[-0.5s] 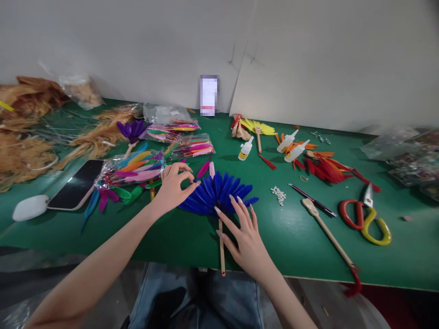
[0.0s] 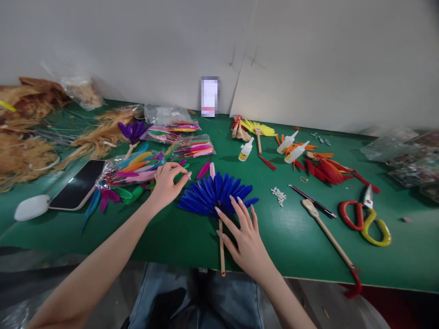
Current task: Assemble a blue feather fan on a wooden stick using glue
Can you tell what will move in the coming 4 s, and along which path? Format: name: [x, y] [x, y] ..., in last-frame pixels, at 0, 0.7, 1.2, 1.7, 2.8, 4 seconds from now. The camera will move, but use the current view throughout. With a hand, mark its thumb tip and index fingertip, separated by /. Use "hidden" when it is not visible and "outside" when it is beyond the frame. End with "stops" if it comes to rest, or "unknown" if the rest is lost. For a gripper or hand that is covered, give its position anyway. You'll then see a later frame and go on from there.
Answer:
left hand: [189, 175]/[188, 177] [196, 182]/[191, 184] stops

